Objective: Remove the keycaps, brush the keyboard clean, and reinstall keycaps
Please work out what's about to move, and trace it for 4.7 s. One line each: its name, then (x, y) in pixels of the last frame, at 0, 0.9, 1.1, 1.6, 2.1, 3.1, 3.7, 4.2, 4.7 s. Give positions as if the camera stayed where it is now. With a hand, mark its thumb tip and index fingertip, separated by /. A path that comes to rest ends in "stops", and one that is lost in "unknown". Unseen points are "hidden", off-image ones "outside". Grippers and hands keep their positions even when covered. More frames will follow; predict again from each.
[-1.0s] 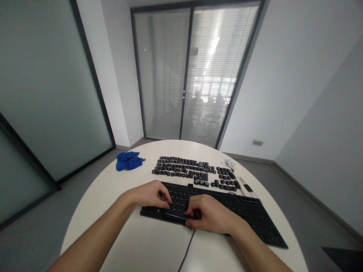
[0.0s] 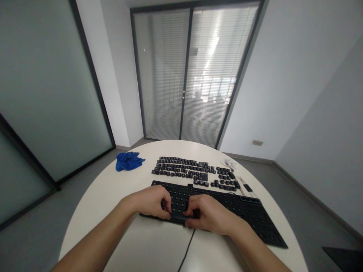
black keyboard: (207, 212) (207, 212) (207, 212) (207, 212) (207, 212) (207, 212) (205, 215) (203, 217) (196, 208)
long black space bar: (176, 217) (178, 215) (178, 215) (177, 214) (176, 213) (177, 216) (183, 223) (181, 225) (173, 217)
small black keycap: (190, 185) (190, 185) (190, 185) (190, 185) (190, 185) (190, 185) (190, 185) (188, 185) (192, 198)
left hand: (166, 219)/(169, 216) (169, 218)/(170, 214) (170, 215)/(171, 213) (168, 215)/(171, 211) (166, 216)/(168, 212) (173, 220)/(167, 213) (176, 226)/(176, 213) (174, 231)/(173, 214) (164, 219)/(166, 205)
right hand: (188, 227)/(188, 221) (188, 224)/(190, 222) (187, 221)/(187, 222) (187, 220)/(185, 220) (186, 221)/(185, 218) (183, 224)/(184, 218) (197, 187)/(191, 185) (190, 184)/(188, 185) (194, 203)/(188, 199)

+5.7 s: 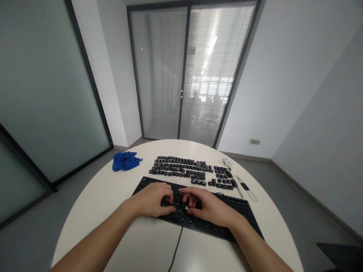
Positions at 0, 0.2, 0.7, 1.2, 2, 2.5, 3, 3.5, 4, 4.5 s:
small black keycap: (187, 207) (186, 211) (184, 214) (183, 213) (182, 214) (182, 217) (183, 217) stops
left hand: (172, 210)/(171, 205) (172, 211)/(170, 205) (172, 222)/(169, 206) (172, 222)/(169, 205) (172, 220)/(169, 206) (173, 220)/(170, 206) (181, 224)/(180, 213) (182, 220)/(185, 216) stops
right hand: (190, 212)/(179, 192) (190, 215)/(180, 193) (187, 219)/(183, 215) (186, 218)/(181, 214) (183, 218)/(181, 216) (181, 225)/(180, 217) (182, 228)/(181, 218) (188, 218)/(187, 218) (188, 216)/(187, 217) (187, 223)/(186, 217)

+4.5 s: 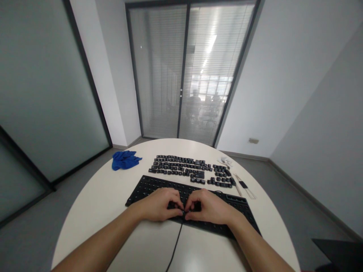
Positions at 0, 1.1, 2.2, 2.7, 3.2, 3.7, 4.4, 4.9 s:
black keyboard: (193, 206) (193, 206) (190, 205) (188, 203) stops
small black keycap: (184, 213) (183, 215) (180, 217) (177, 212) stops
small black keycap: (193, 181) (193, 181) (191, 179) (188, 177) (183, 209) (182, 210) (182, 213) (184, 213)
left hand: (182, 215)/(184, 213) (181, 218)/(183, 215) (177, 218)/(179, 216) (173, 215)/(175, 213) (175, 212)/(176, 210) (175, 212)/(176, 210) (177, 213)/(176, 210) (180, 210)/(174, 208)
right hand: (187, 219)/(186, 214) (187, 219)/(187, 219) (193, 182)/(191, 179) (191, 180)/(188, 177) (189, 211)/(184, 209) (189, 211)/(184, 209) (187, 217)/(185, 215) (188, 217)/(180, 204)

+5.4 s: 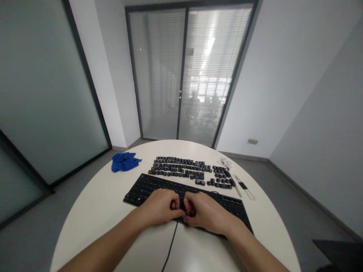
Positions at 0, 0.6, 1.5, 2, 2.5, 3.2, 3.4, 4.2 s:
small black keycap: (197, 182) (197, 182) (193, 180) (190, 207) (191, 215) (191, 217) stops
left hand: (182, 213)/(176, 210) (182, 213)/(177, 211) (181, 216)/(176, 212) (180, 219)/(177, 212) (178, 224)/(176, 211) stops
right hand: (189, 220)/(188, 213) (191, 201)/(189, 198) (195, 183)/(193, 180) (192, 208)/(188, 206) (194, 219)/(189, 215) (195, 223)/(193, 220) (194, 224)/(192, 220) (195, 226)/(193, 223)

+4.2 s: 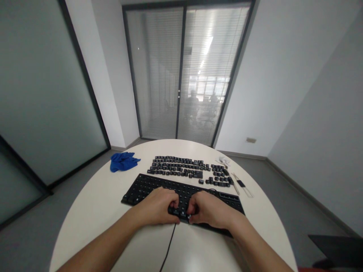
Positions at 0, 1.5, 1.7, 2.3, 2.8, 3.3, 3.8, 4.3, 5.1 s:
black keyboard: (185, 203) (181, 202) (179, 201) stops
small black keycap: (189, 216) (184, 210) stops
small black keycap: (201, 181) (194, 205) (192, 207) (191, 211) stops
left hand: (177, 222)/(175, 210) (177, 219)/(178, 206) (176, 218)/(177, 205) (176, 218)/(176, 206) (177, 218)/(176, 205) (176, 218)/(176, 205) (186, 215)/(183, 206) stops
right hand: (193, 223)/(191, 220) (196, 210)/(188, 205) (195, 210)/(189, 209) (193, 214)/(189, 210) (195, 218)/(190, 215) (197, 219)/(191, 216) (197, 214)/(192, 213) (198, 215)/(193, 214) (194, 213)/(191, 212)

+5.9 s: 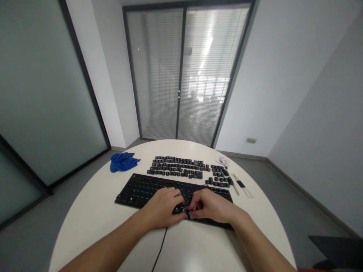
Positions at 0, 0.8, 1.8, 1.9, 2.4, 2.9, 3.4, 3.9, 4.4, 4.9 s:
black keyboard: (178, 201) (178, 201) (177, 200) (177, 200) (176, 200) (172, 197) stops
small black keycap: (207, 182) (207, 182) (208, 182) (208, 182) (200, 185) (193, 202) (190, 207) (189, 210) stops
right hand: (191, 218)/(190, 214) (192, 217)/(189, 215) (210, 184)/(205, 180) (210, 184)/(205, 180) (202, 185)/(199, 183) (194, 205)/(192, 204) (192, 209)/(187, 210) (194, 212)/(187, 212) (193, 213)/(191, 210) (192, 213)/(190, 210)

